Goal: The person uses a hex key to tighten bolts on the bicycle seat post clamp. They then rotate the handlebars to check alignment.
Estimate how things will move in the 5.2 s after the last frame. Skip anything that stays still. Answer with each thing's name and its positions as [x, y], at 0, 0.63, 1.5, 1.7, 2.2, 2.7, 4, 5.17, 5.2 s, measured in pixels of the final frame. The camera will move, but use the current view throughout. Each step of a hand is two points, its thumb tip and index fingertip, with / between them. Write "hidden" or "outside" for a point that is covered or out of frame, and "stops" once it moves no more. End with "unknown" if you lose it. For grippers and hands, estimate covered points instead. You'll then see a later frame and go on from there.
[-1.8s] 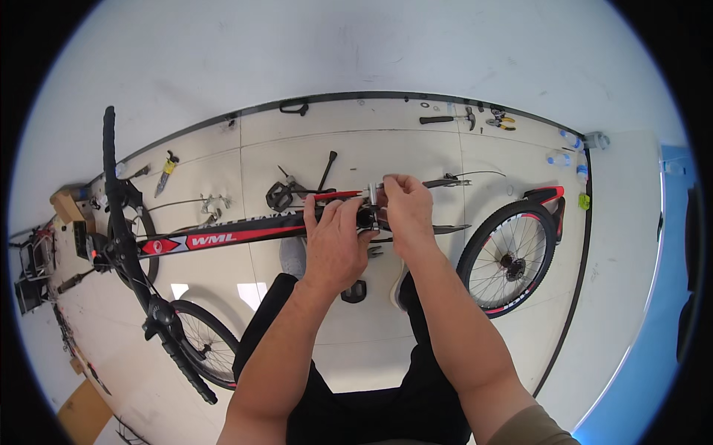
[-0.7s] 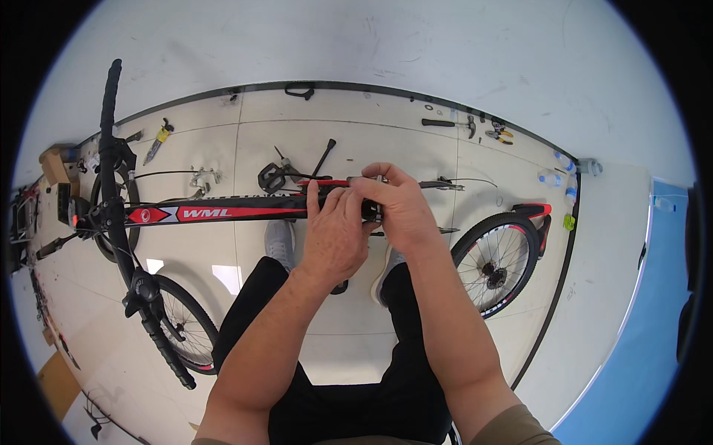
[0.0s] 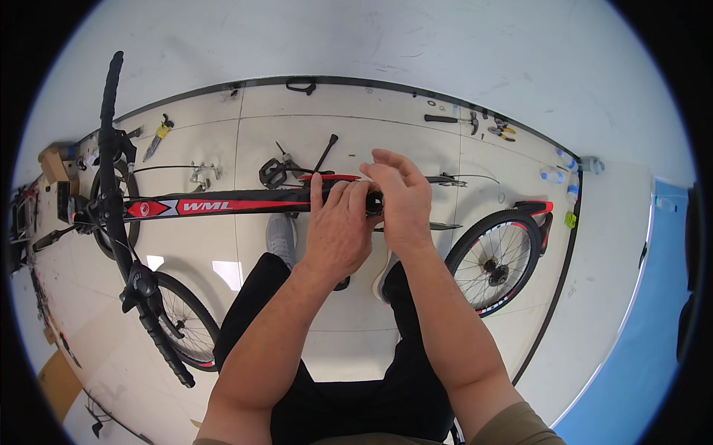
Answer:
metal hex key wrench with socket head: [372, 174] [386, 174] [378, 174] [370, 172] [381, 173] [387, 173] [374, 172] stops
right hand: [379, 163]/[376, 156] [415, 164]/[396, 170] [408, 150]/[381, 166] [404, 149]/[371, 157] [360, 169]/[358, 172] [411, 169]/[403, 162] [390, 188]/[387, 192] stops

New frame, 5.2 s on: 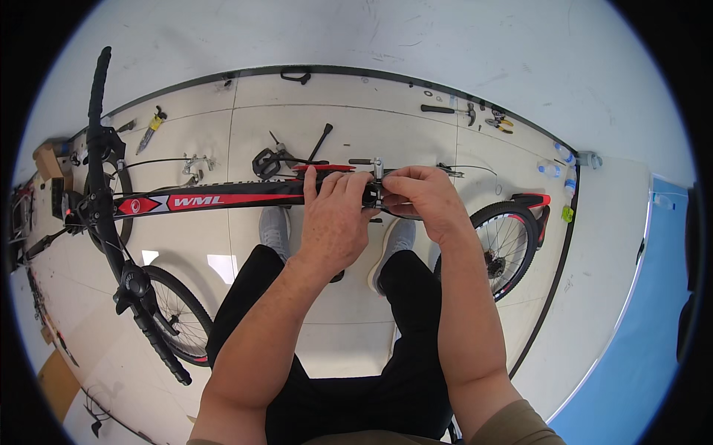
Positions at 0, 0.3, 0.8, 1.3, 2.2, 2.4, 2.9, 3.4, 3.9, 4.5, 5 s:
metal hex key wrench with socket head: [371, 162] [371, 161] [373, 162] [373, 163] [373, 161] [378, 165] [386, 162] [379, 163] [386, 160] [382, 160] [373, 162]
left hand: [369, 209]/[367, 176] [367, 209]/[367, 178] [366, 207]/[370, 176] [367, 207]/[369, 175] [367, 209]/[368, 177] [368, 209]/[368, 175] [366, 209]/[374, 157] [367, 209]/[362, 157] stops
right hand: [388, 178]/[385, 182] [386, 179]/[382, 183] [385, 176]/[383, 179] [390, 168]/[385, 170] [390, 155]/[379, 147] [389, 156]/[377, 147] [389, 162]/[381, 154] [397, 148]/[387, 149] [375, 157]/[378, 155] [374, 159]/[381, 155] [382, 157]/[371, 155]

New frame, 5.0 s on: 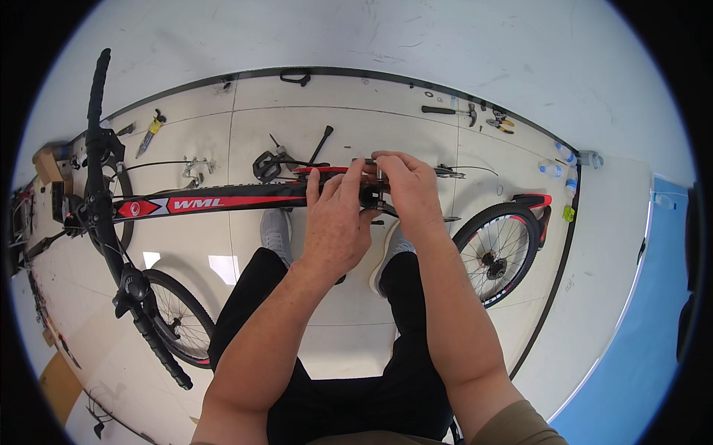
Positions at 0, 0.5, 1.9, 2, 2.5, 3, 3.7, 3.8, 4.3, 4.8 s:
left hand: [369, 212]/[361, 163] [370, 211]/[367, 178] [370, 212]/[368, 176] [371, 212]/[369, 175] [370, 211]/[363, 166] [370, 211]/[363, 155] [371, 212]/[361, 155] [371, 212]/[362, 156] [370, 212]/[363, 165] [382, 209]/[377, 177]
right hand: [384, 159]/[373, 157] [389, 159]/[370, 149] [381, 158]/[377, 154] [386, 155]/[377, 151] [381, 160]/[383, 146] [396, 146]/[391, 146] [403, 149]/[404, 157] [405, 148]/[401, 156] [396, 149]/[390, 158] [380, 161]/[379, 148]

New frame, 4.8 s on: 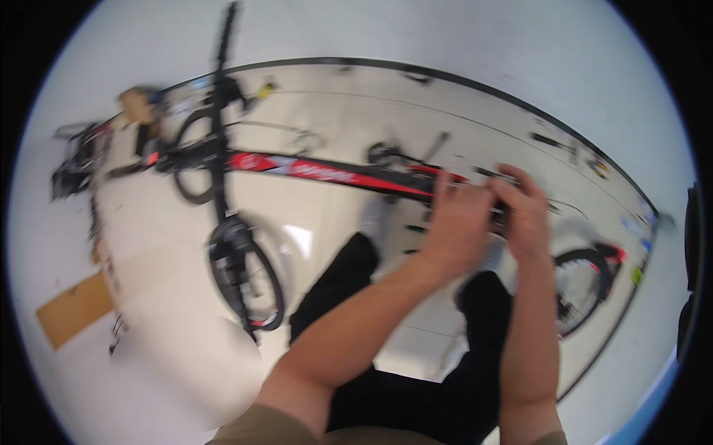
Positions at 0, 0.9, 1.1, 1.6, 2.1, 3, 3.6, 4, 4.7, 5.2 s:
metal hex key wrench with socket head: [490, 174] [509, 182] [501, 183] [494, 182] [489, 178] [492, 178] [489, 174] [499, 181] [494, 181] [479, 170]
left hand: [487, 223]/[491, 193] [486, 222]/[488, 183] [479, 224]/[491, 179] [477, 224]/[489, 180] [477, 223]/[492, 180] [478, 223]/[490, 182] [475, 221]/[491, 184] [477, 224]/[489, 180] stops
right hand: [498, 179]/[496, 167] [517, 168]/[509, 169] [520, 174]/[505, 176] [507, 171]/[498, 177] [502, 170]/[492, 181] [505, 173]/[496, 165] [475, 184]/[485, 168] [511, 168]/[506, 170] [504, 170]/[494, 175] [502, 173]/[494, 165]

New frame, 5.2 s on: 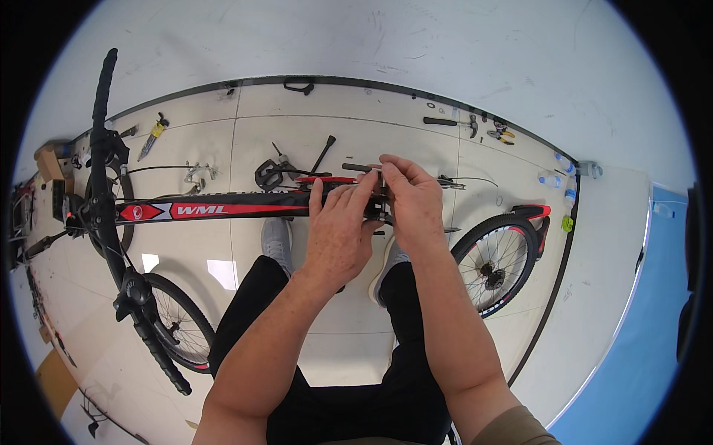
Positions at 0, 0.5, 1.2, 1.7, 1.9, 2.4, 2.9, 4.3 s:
metal hex key wrench with socket head: [363, 168] [404, 157] [410, 150] [416, 149] [415, 147] [420, 146] [406, 148] [374, 170]
left hand: [371, 222]/[372, 174] [371, 222]/[369, 181] [371, 223]/[370, 188] [371, 224]/[369, 188] unknown
right hand: [388, 165]/[380, 159] [421, 160]/[412, 155] [417, 159]/[407, 151] [419, 156]/[410, 145] [417, 154]/[410, 143] [426, 153]/[414, 136] [404, 162]/[403, 151] [391, 180]/[380, 164]

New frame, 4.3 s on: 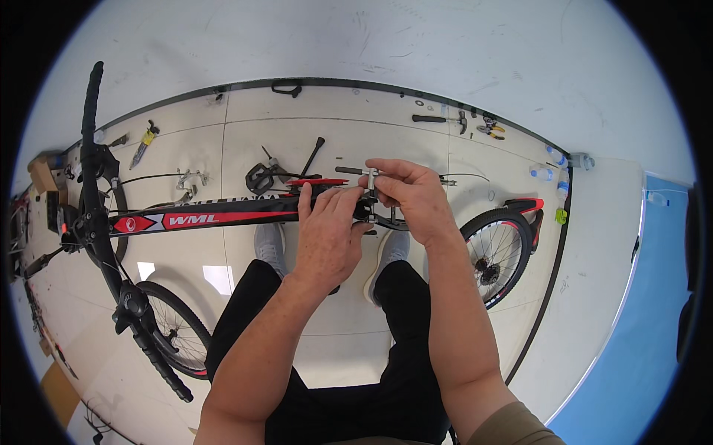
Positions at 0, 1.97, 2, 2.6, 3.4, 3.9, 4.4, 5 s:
metal hex key wrench with socket head: [362, 171] [382, 172] [382, 172] [385, 172] [387, 171] [384, 170] [384, 173] [357, 173]
left hand: [362, 226]/[360, 190] [361, 224]/[359, 191] [361, 224]/[359, 191] [359, 225]/[352, 164] [364, 222]/[379, 161] [359, 220]/[374, 149] [358, 222]/[376, 151] [361, 216]/[339, 132]
right hand: [379, 181]/[368, 165] [374, 178]/[377, 164] [373, 178]/[377, 164] [370, 181]/[392, 147] [371, 183]/[412, 154] [395, 179]/[386, 175] [375, 178]/[361, 182] [373, 179]/[361, 181]

